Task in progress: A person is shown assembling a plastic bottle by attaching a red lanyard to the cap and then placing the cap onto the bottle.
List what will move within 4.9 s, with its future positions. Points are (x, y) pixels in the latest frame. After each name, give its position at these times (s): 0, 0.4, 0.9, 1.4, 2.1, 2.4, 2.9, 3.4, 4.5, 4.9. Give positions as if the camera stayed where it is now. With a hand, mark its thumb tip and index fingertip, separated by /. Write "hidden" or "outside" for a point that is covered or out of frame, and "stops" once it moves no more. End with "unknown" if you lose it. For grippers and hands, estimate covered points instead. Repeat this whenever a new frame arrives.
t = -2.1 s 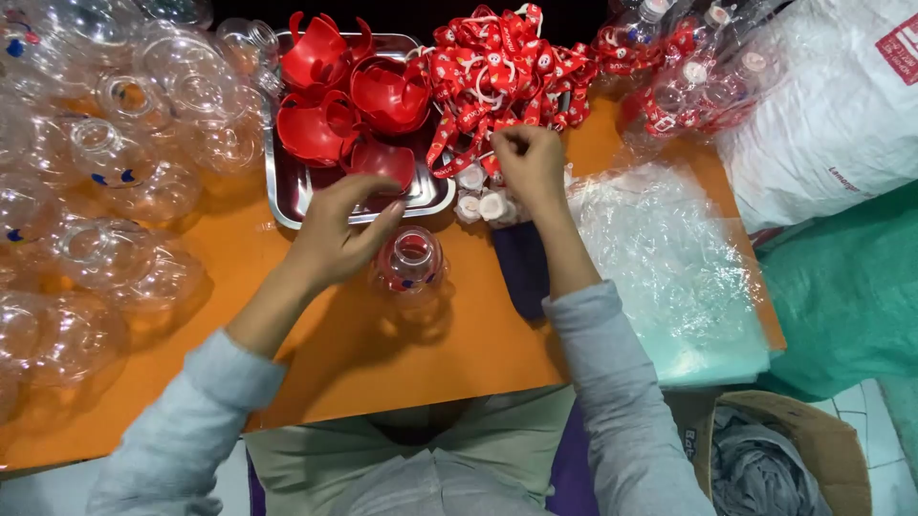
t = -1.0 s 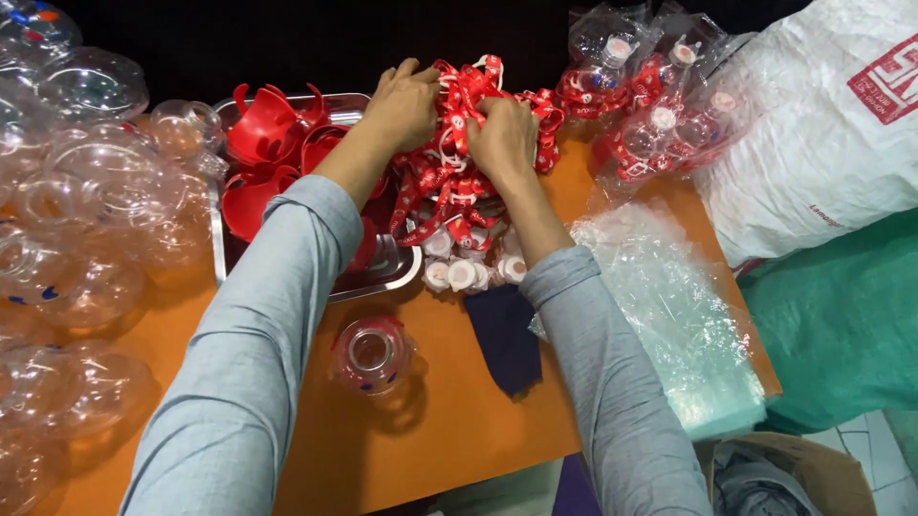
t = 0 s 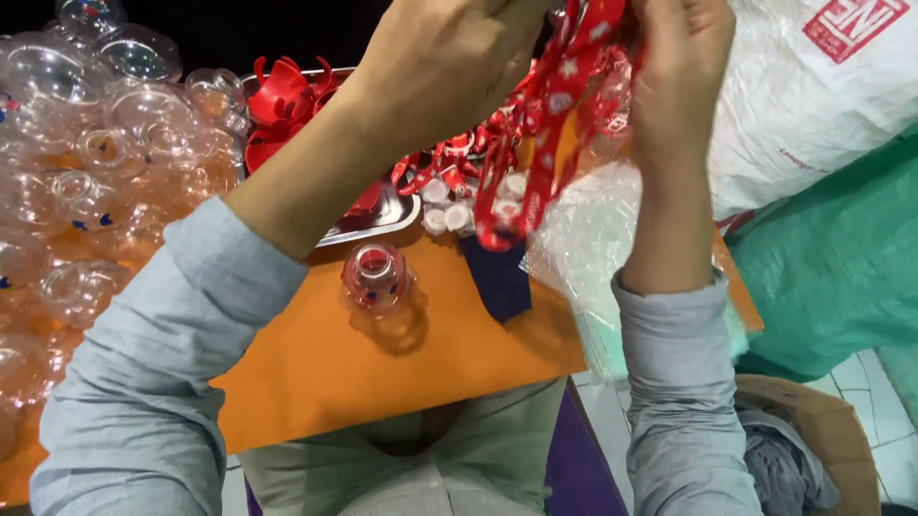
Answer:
red lanyard with pink ring: (552, 122) (505, 282) (482, 305) (478, 321) (494, 299) (483, 286) (457, 282) (396, 265) (409, 287) (405, 284)
left hand: (514, 10)/(542, 17) (506, 236)/(511, 222) (469, 304)/(458, 219) (481, 297)/(484, 281) (425, 301)/(440, 261) (405, 315)/(418, 267) (314, 328)/(318, 287) (170, 324)/(206, 284) (359, 229)/(377, 246) (380, 226)/(396, 243)
right hand: outside/(657, 45) (545, 219)/(518, 186) (516, 275)/(510, 239) (546, 308)/(506, 226) (579, 222)/(573, 240) (604, 193)/(591, 216) (627, 188)/(612, 203) (583, 190)/(566, 192) (462, 242)/(458, 251) (460, 255)/(453, 270)

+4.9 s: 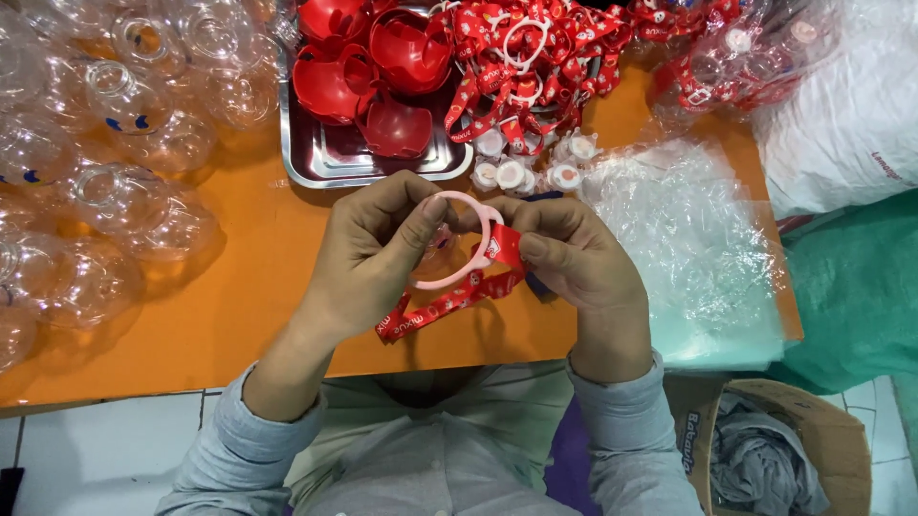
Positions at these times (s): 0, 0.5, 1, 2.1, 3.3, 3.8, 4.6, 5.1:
clear plastic bottle with red base: (435, 234) (435, 234) (435, 234) (435, 234) (435, 234) (435, 234) (420, 234) (417, 253)
red lanyard with pink ring: (459, 269) (460, 271) (452, 212) (460, 285) (442, 287) (432, 290) (428, 286) (425, 287)
left hand: (439, 203)/(452, 223) (439, 189)/(457, 210) (283, 112)/(306, 140) (458, 211)/(482, 226) (422, 257)/(427, 267) (411, 234)/(406, 238) (402, 227)/(404, 230) (392, 236)/(395, 243)
right hand: (524, 244)/(511, 259) (505, 220)/(527, 242) (683, 191)/(644, 202) (532, 226)/(524, 243) (459, 253)/(462, 265) (443, 222)/(449, 225) (440, 215)/(440, 221) (437, 219)/(442, 233)

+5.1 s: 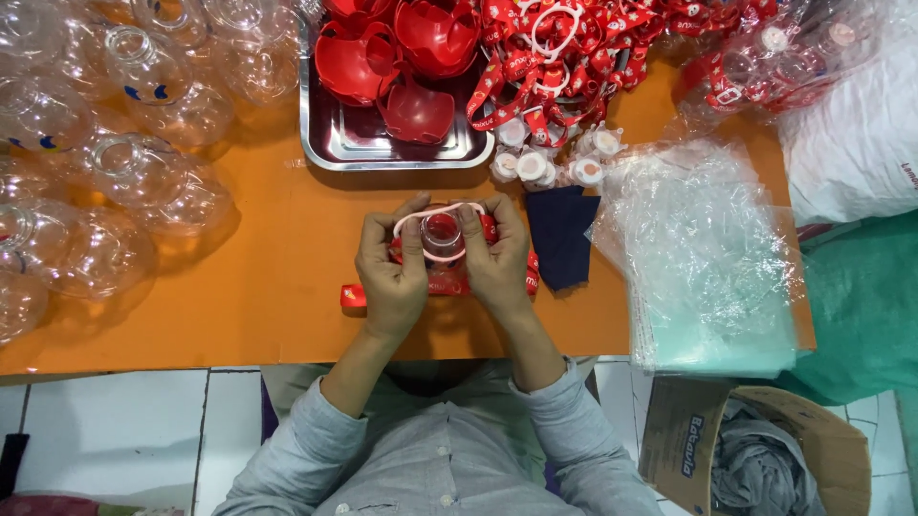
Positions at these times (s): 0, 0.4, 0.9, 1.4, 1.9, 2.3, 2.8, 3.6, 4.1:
clear plastic bottle with red base: (442, 239) (442, 245) (437, 249) (435, 250) (442, 240) (432, 246) (428, 249) (432, 246) (428, 254)
red lanyard with pink ring: (445, 275) (443, 278) (438, 282) (435, 284) (437, 281) (433, 281) (430, 284) (396, 275) (470, 282)
left hand: (415, 220)/(418, 228) (408, 225)/(407, 240) (400, 228)/(405, 242) (394, 250)/(378, 262) (384, 221)/(388, 238) (400, 250)/(391, 235) (385, 240)/(377, 255) (392, 231)/(391, 246) (448, 298)/(417, 201)
right hand: (461, 206)/(464, 221) (468, 210)/(475, 227) (468, 222)/(472, 238) (474, 233)/(480, 245) (476, 230)/(471, 241) (484, 226)/(469, 229) (464, 247)/(468, 224) (401, 278)/(419, 210) (481, 246)/(467, 229)

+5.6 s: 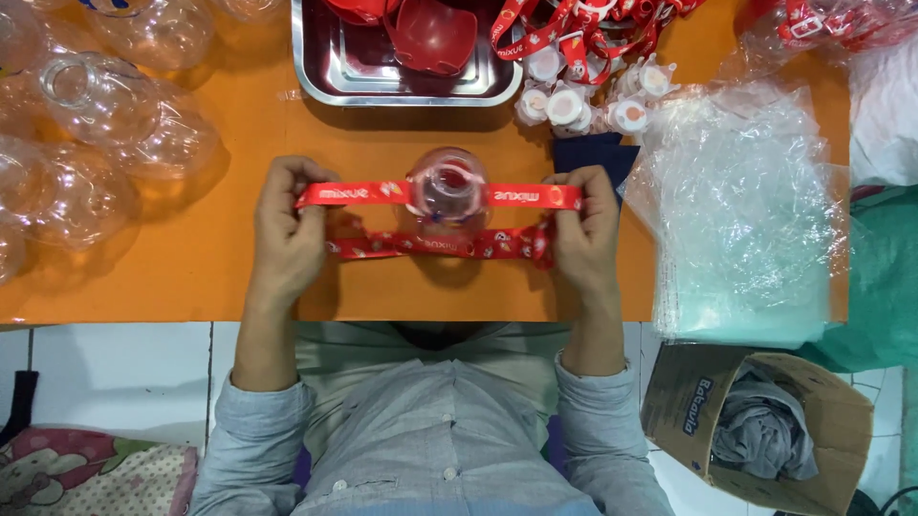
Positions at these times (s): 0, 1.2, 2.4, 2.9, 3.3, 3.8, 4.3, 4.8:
red lanyard with pink ring: (442, 226) (435, 233) (435, 226) (430, 228) (432, 233) (424, 235) (423, 234) (436, 254)
left hand: (318, 194)/(324, 175) (356, 183)/(368, 167) (294, 198)/(290, 152) (292, 192)/(281, 157) (315, 208)/(276, 165) (384, 266)/(384, 242) (376, 242)/(380, 242) (402, 270)/(382, 243)
right hand: (562, 194)/(566, 192) (506, 232)/(513, 190) (578, 197)/(612, 157) (558, 210)/(585, 167) (536, 221)/(576, 165) (456, 259)/(460, 245) (446, 257)/(455, 248) (468, 257)/(472, 259)

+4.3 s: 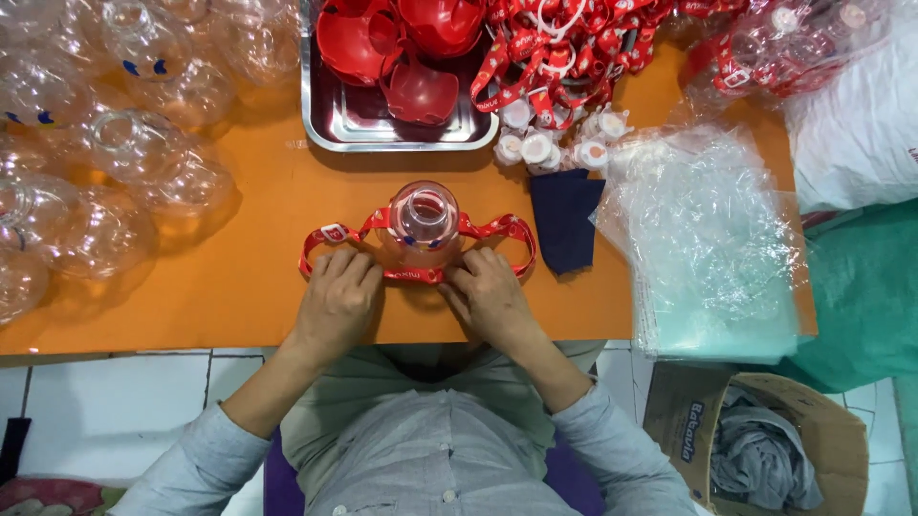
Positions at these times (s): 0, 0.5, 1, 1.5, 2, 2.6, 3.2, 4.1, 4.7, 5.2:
clear plastic bottle with red base: (423, 221) (423, 221) (423, 221) (423, 221) (423, 221) (423, 221) (434, 218) (450, 215) stops
red lanyard with pink ring: (417, 265) (429, 278) (444, 197) (432, 203) (440, 226) (467, 239) (478, 240) (495, 243) stops
left hand: (374, 275)/(378, 275) (398, 295)/(381, 271) (374, 190)/(360, 198) (367, 209)/(361, 214) (383, 237)/(376, 229) (428, 265)/(370, 188) (459, 257)/(423, 180) (472, 251)/(438, 181) stops
right hand: (439, 286)/(447, 279) (458, 281)/(462, 283) (497, 195)/(499, 193) (486, 216)/(490, 215) (464, 249)/(471, 239) (527, 192)/(548, 159) (616, 146)/(635, 117) (609, 131)/(641, 110) (594, 126)/(618, 107) (583, 125)/(603, 95)

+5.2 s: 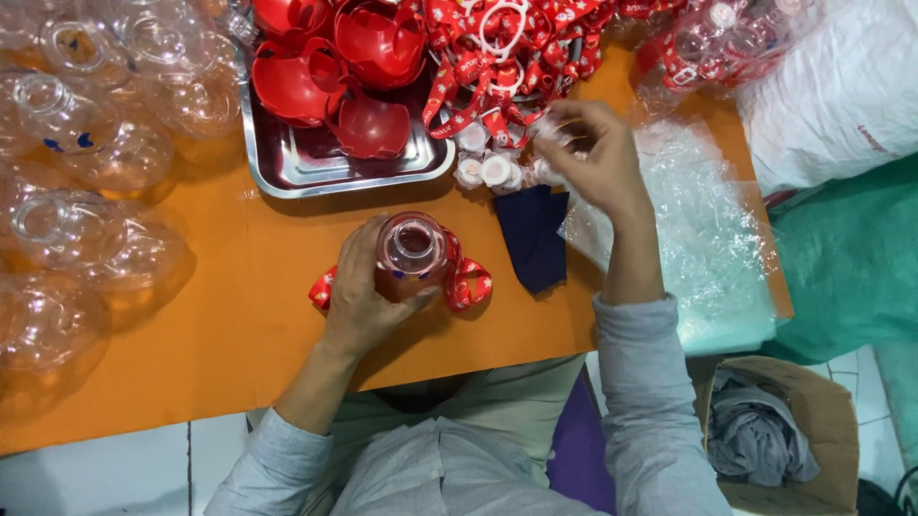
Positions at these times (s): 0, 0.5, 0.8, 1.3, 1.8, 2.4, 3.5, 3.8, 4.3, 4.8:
red lanyard with pink ring: (459, 277) (449, 294) (447, 294) (448, 297) (449, 297) (449, 296) (447, 297) (446, 298) (323, 298) (322, 295)
white bottle cap: (552, 130) (412, 238) (411, 236) (406, 241) (413, 238) (412, 242) (409, 241) (412, 239) (410, 242) (396, 237)
right hand: (534, 145)/(550, 113) (409, 261)/(388, 215) (401, 260)/(397, 218) (393, 288)/(386, 179) (403, 256)/(398, 220) (412, 260)/(385, 219) (408, 273)/(380, 214) (410, 258)/(385, 232) (405, 271)/(387, 219) (400, 256)/(374, 231)

